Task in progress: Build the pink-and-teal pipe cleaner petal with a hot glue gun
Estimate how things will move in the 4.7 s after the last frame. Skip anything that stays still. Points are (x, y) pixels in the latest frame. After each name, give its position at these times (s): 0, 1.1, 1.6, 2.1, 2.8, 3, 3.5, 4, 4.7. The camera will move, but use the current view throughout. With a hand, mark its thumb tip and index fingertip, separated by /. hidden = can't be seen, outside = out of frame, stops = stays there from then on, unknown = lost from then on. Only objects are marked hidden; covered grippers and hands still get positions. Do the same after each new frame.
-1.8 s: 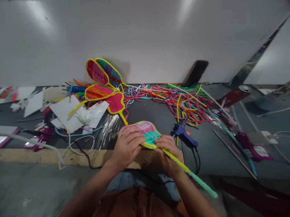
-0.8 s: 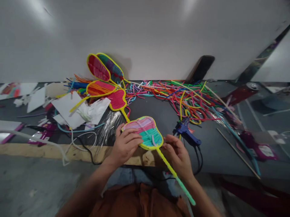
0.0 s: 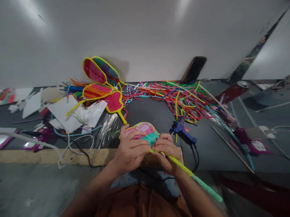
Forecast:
pink-and-teal pipe cleaner petal: (144, 134) (140, 137) (139, 135) (139, 136) (140, 136) (141, 137) (141, 136) (136, 137) (146, 130)
short lilac pipe cleaner piece: hidden hidden hidden hidden (159, 161) (189, 143) (173, 150) hidden hidden
left hand: (147, 147)/(152, 150) (135, 157)/(142, 154) (135, 158)/(141, 154) (142, 158)/(146, 156) (144, 158)/(147, 156) (144, 160)/(147, 156) (154, 172)/(157, 172) (118, 152)/(121, 150) (120, 161)/(121, 156)
right hand: (154, 151)/(151, 152) (179, 152)/(178, 159) (150, 147)/(144, 143) (154, 157)/(153, 159) (167, 164)/(163, 167) (194, 149)/(192, 147) (177, 153)/(173, 149) (177, 150)/(174, 151) (222, 147)/(222, 151)

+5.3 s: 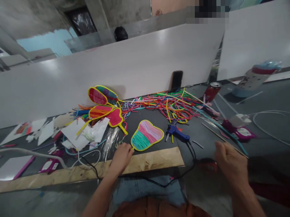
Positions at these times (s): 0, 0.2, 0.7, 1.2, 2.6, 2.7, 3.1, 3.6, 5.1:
pink-and-teal pipe cleaner petal: (146, 136) (144, 130) (127, 113) (136, 117) (138, 142) (137, 143) (138, 154) (142, 156) (142, 156)
left hand: (132, 149)/(131, 152) (131, 142)/(129, 146) (131, 130)/(129, 133) (142, 139)/(140, 140) (130, 130)/(133, 127) (131, 133)/(135, 127) (137, 146)/(141, 135) (140, 147)/(142, 137) (140, 145)/(142, 136)
right hand: (215, 142)/(221, 155) (214, 141)/(218, 153) (184, 134)/(182, 131) (151, 120)/(150, 117) (144, 125)/(142, 125) (143, 129)/(141, 130) (144, 147)/(142, 146) (149, 149)/(146, 145) (163, 143)/(164, 140)

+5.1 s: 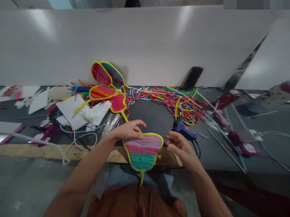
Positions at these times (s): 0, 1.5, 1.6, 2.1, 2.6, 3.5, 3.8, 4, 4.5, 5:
pink-and-teal pipe cleaner petal: (143, 151) (148, 134) (148, 134) (148, 132) (148, 132) (148, 132) (149, 132) (149, 131) (149, 131) (146, 136)
left hand: (143, 139)/(145, 129) (139, 151)/(142, 141) (143, 158)/(145, 143) (145, 162)/(146, 143) (140, 146)/(140, 135) (155, 150)/(159, 138) (156, 151)/(159, 138) (159, 153)/(160, 133) (157, 150)/(161, 132) (144, 152)/(152, 148)
right hand: (169, 142)/(169, 138) (165, 145)/(162, 136) (157, 148)/(155, 137) (146, 153)/(146, 139) (161, 148)/(157, 140) (164, 152)/(158, 142) (165, 150)/(159, 142) (166, 145)/(162, 136) (164, 143)/(160, 134) (180, 142)/(180, 142)

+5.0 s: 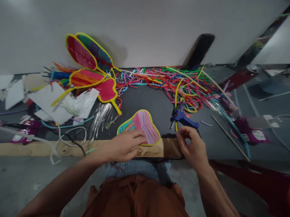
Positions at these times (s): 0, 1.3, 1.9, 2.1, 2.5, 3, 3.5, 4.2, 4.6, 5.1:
pink-and-teal pipe cleaner petal: (140, 128) (137, 126) (140, 128) (140, 128) (139, 126) (139, 127) (140, 127) (139, 134) (143, 137) (143, 136)
left hand: (138, 147)/(147, 141) (152, 144)/(152, 125) (152, 144)/(153, 125) (152, 143)/(154, 127) (153, 143)/(153, 125) (153, 143)/(155, 126) (152, 147)/(159, 131) (131, 147)/(129, 126) (143, 148)/(151, 139) (153, 152)/(158, 139)
right hand: (179, 134)/(179, 134) (156, 134)/(153, 127) (180, 128)/(175, 122) (176, 132)/(170, 126) (156, 134)/(154, 129) (164, 134)/(160, 128) (177, 139)/(174, 137) (157, 147)/(154, 143) (168, 151)/(162, 148) (167, 148)/(158, 140)

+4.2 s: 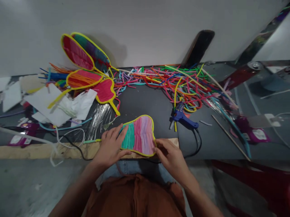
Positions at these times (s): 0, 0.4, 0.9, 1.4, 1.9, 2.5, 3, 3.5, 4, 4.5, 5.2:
pink-and-teal pipe cleaner petal: (137, 136) (140, 139) (139, 139) (138, 138) (139, 139) (139, 139) (138, 138) (138, 137) (137, 137) (139, 139) (140, 141)
left hand: (130, 148)/(127, 128) (141, 150)/(149, 140) (152, 154)/(156, 140) (151, 152)/(157, 140) (151, 153)/(158, 139) (152, 153)/(158, 139) (152, 152)/(158, 139) (156, 149)/(156, 139) (156, 139)/(153, 138) (156, 140)/(153, 140) (139, 147)/(135, 129)
right hand: (156, 149)/(153, 144) (167, 153)/(161, 149) (166, 149)/(157, 141) (162, 149)/(158, 138) (167, 147)/(159, 137) (167, 147)/(160, 138) (163, 150)/(158, 141) (166, 135)/(159, 131) (160, 131)/(157, 133) (169, 128)/(163, 125) (188, 133)/(186, 130)

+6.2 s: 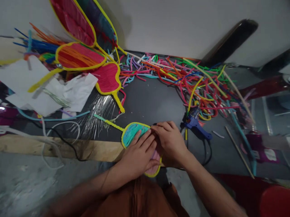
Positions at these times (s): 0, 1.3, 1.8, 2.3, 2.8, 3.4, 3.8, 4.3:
blue hot glue gun: (195, 126) (240, 125) (233, 130) (234, 123) (174, 133) (175, 135) (178, 135) (194, 114)
long yellow pipe cleaner: (189, 104) (241, 129) (182, 116) stops
left hand: (158, 160)/(156, 142) (146, 130)/(149, 124) (162, 124)/(162, 108) (148, 99)/(149, 94) (147, 135)/(150, 125) stops
right hand: (159, 132)/(151, 127) (234, 130)/(226, 131) (227, 135)/(215, 134) (226, 129)/(214, 133) (173, 139)/(171, 128) (172, 140)/(172, 127) (177, 141)/(176, 126) (194, 122)/(202, 106)

